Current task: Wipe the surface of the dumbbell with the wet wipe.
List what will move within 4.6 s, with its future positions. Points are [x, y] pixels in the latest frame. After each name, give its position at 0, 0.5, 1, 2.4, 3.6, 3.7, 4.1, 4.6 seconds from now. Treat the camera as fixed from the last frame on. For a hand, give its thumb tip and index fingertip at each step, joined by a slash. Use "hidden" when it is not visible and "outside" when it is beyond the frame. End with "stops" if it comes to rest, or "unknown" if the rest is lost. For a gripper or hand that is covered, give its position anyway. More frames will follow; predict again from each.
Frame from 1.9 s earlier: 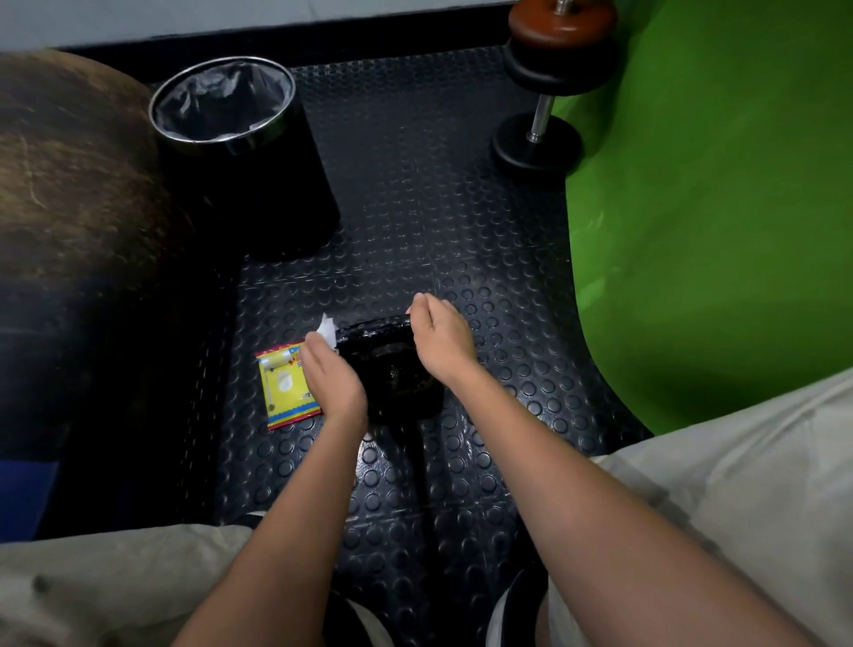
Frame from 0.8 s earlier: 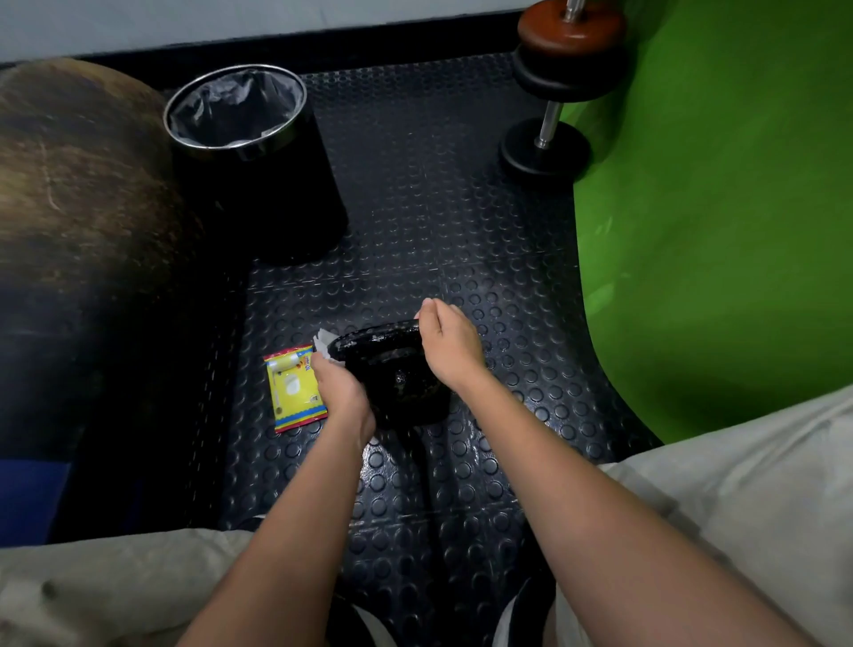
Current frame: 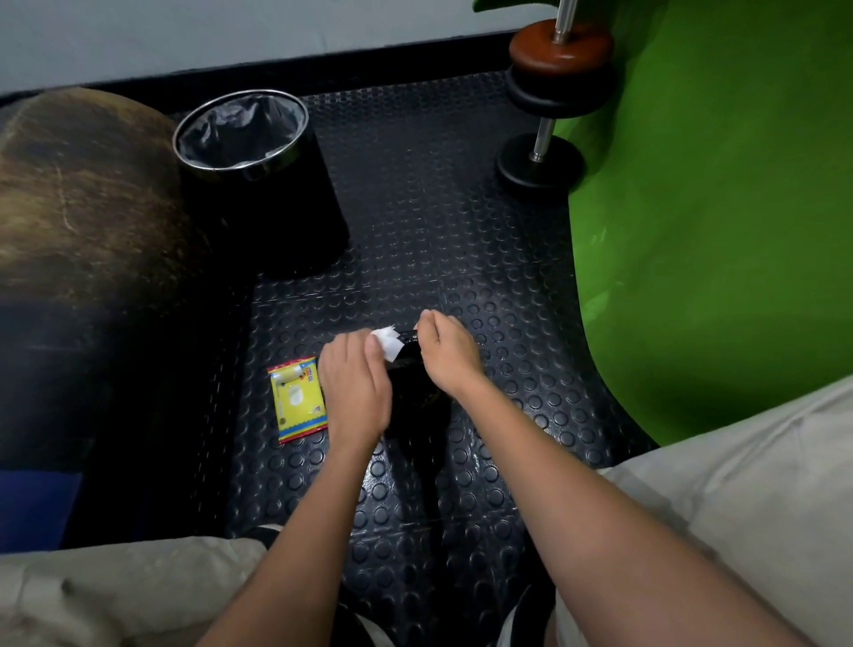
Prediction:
white wet wipe: [386, 343] [332, 348] [387, 336] [389, 342] [400, 342] [393, 346] [332, 348] [387, 338]
left hand: [366, 338]/[377, 352] [332, 351]/[352, 358] [360, 327]/[365, 354] [368, 339]/[376, 352] [376, 337]/[383, 353] [373, 344]/[378, 344] [323, 357]/[347, 356] [361, 331]/[363, 350]

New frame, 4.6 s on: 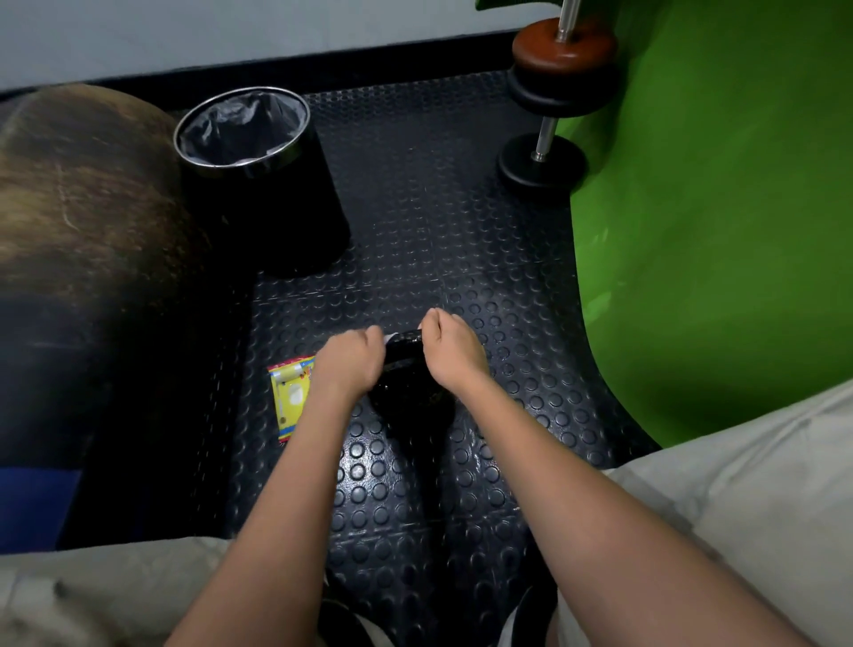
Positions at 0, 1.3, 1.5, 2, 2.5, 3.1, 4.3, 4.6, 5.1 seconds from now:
white wet wipe: [389, 337] [416, 341] [405, 348] [333, 340] [330, 361] [342, 353] [359, 342] [381, 342] [350, 345]
left hand: [363, 330]/[365, 349] [392, 337]/[396, 353] [391, 350]/[391, 340] [342, 350]/[349, 347] [363, 339]/[381, 345] [348, 315]/[365, 357] [329, 354]/[348, 357] [337, 341]/[375, 334] [341, 338]/[353, 365]

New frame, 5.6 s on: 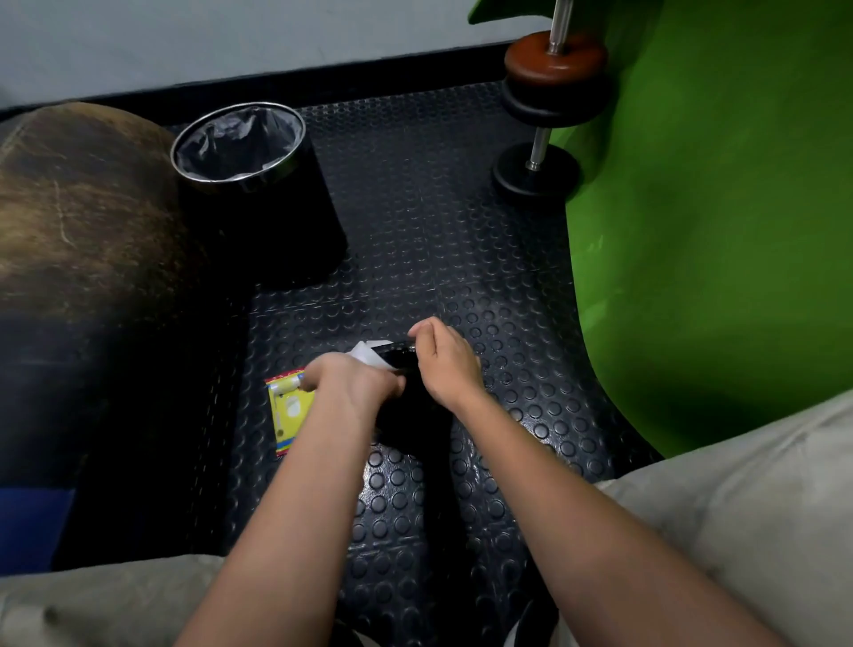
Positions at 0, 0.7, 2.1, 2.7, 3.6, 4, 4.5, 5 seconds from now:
white wet wipe: [369, 355] [348, 355] [331, 369] [339, 361] [334, 359] [343, 355] [332, 357] [380, 366]
left hand: [327, 344]/[363, 341] [300, 353]/[328, 359] [300, 369]/[346, 367] [304, 364]/[346, 359] [352, 348]/[319, 371] [326, 350]/[347, 362] [324, 365]/[347, 378] [377, 339]/[376, 369]

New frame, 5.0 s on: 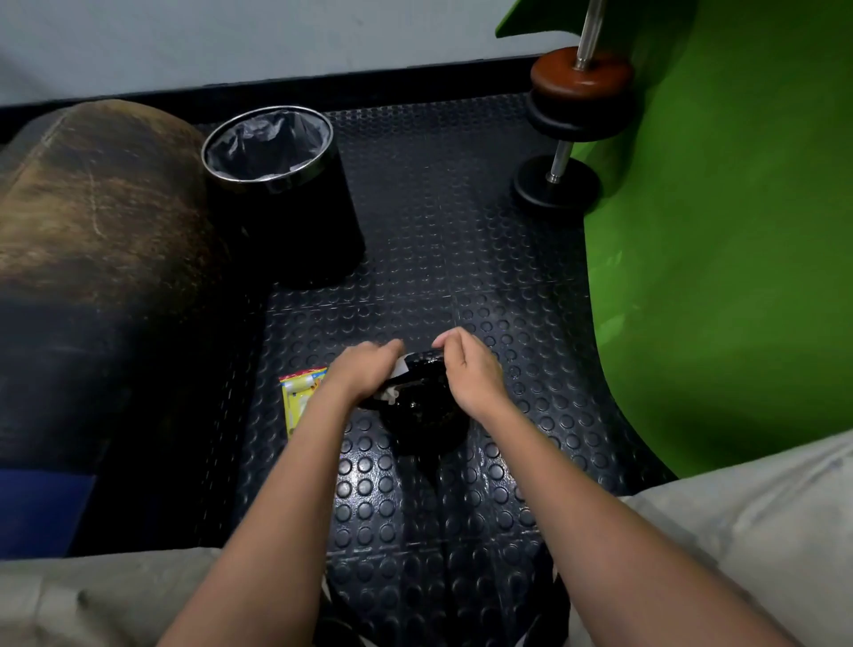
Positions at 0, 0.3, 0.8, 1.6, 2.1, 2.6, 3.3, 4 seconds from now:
white wet wipe: [397, 370] [385, 402] [404, 363] [403, 361] [402, 359] [349, 385] [412, 351] [349, 366]
left hand: [395, 343]/[393, 373] [393, 351]/[387, 369] [393, 368]/[394, 359] [385, 345]/[377, 365] [394, 362]/[396, 365] [355, 380]/[362, 380] [393, 349]/[398, 372] [345, 376]/[360, 377]

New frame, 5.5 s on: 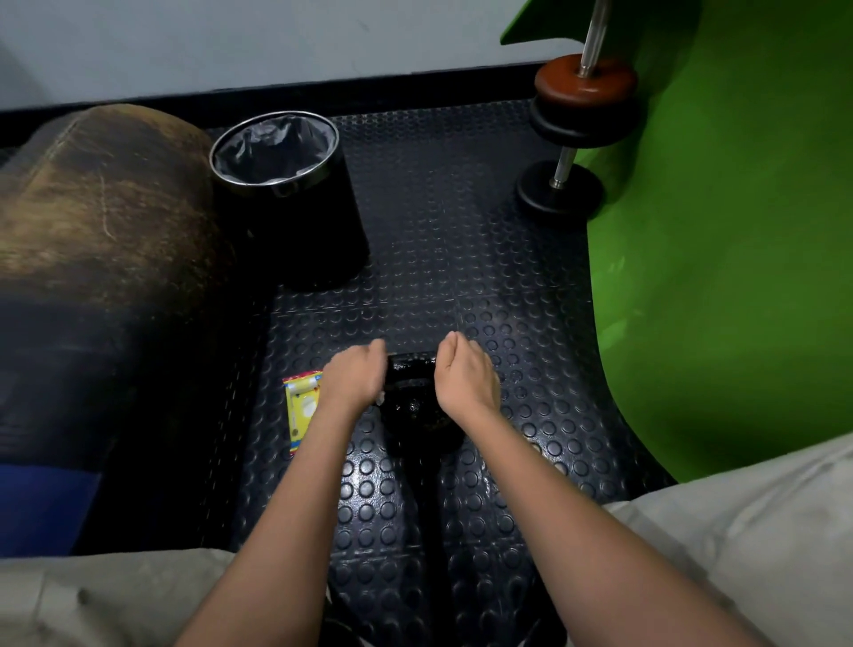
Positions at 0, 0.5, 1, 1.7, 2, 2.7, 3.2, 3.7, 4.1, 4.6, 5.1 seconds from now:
white wet wipe: [380, 396] [392, 360] [352, 364] [435, 352] [469, 357] [459, 354] [452, 352] [455, 360] [457, 366] [404, 354] [440, 361]
left hand: [368, 347]/[371, 368] [379, 362]/[391, 358] [347, 373]/[364, 379] [430, 354]/[427, 362] [468, 360]/[459, 358] [355, 344]/[369, 373] [356, 342]/[362, 375] stops
right hand: [452, 334]/[444, 359] [450, 334]/[442, 357] [452, 334]/[441, 359] [489, 341]/[454, 342] [489, 343]/[453, 348] [412, 350]/[408, 352] [460, 329]/[452, 371] [411, 357]/[403, 350] [471, 338]/[448, 355] [414, 349]/[405, 341] [456, 343]/[440, 366]

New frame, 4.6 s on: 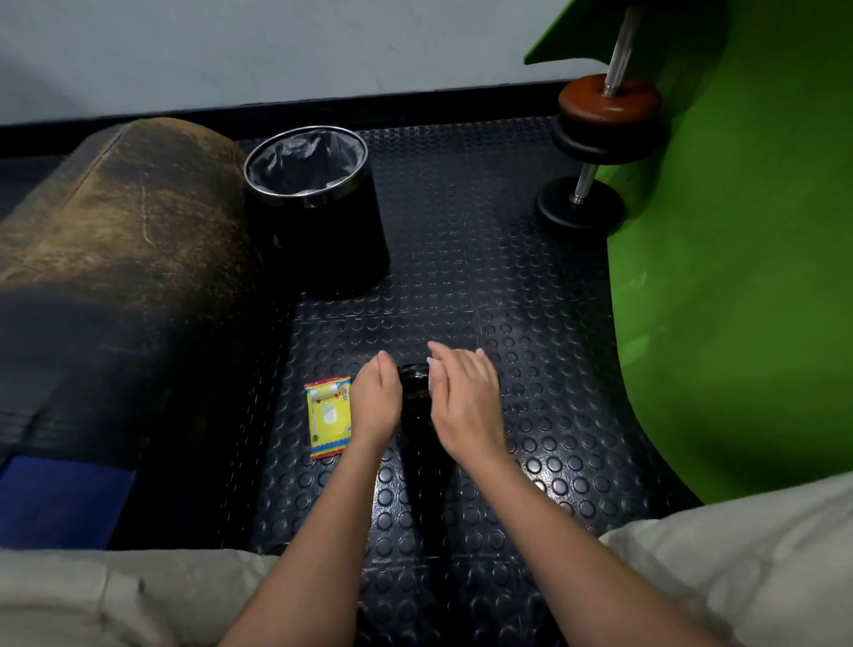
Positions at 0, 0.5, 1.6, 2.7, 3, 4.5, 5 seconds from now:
white wet wipe: [431, 363] [465, 371] [442, 380] [471, 373] [443, 376] [454, 362] [435, 363]
right hand: [441, 358]/[431, 350] [481, 353]/[464, 375] [423, 357]/[427, 377] [455, 342]/[460, 369] [423, 324]/[434, 336] [473, 343]/[472, 356] [449, 349]/[420, 358]

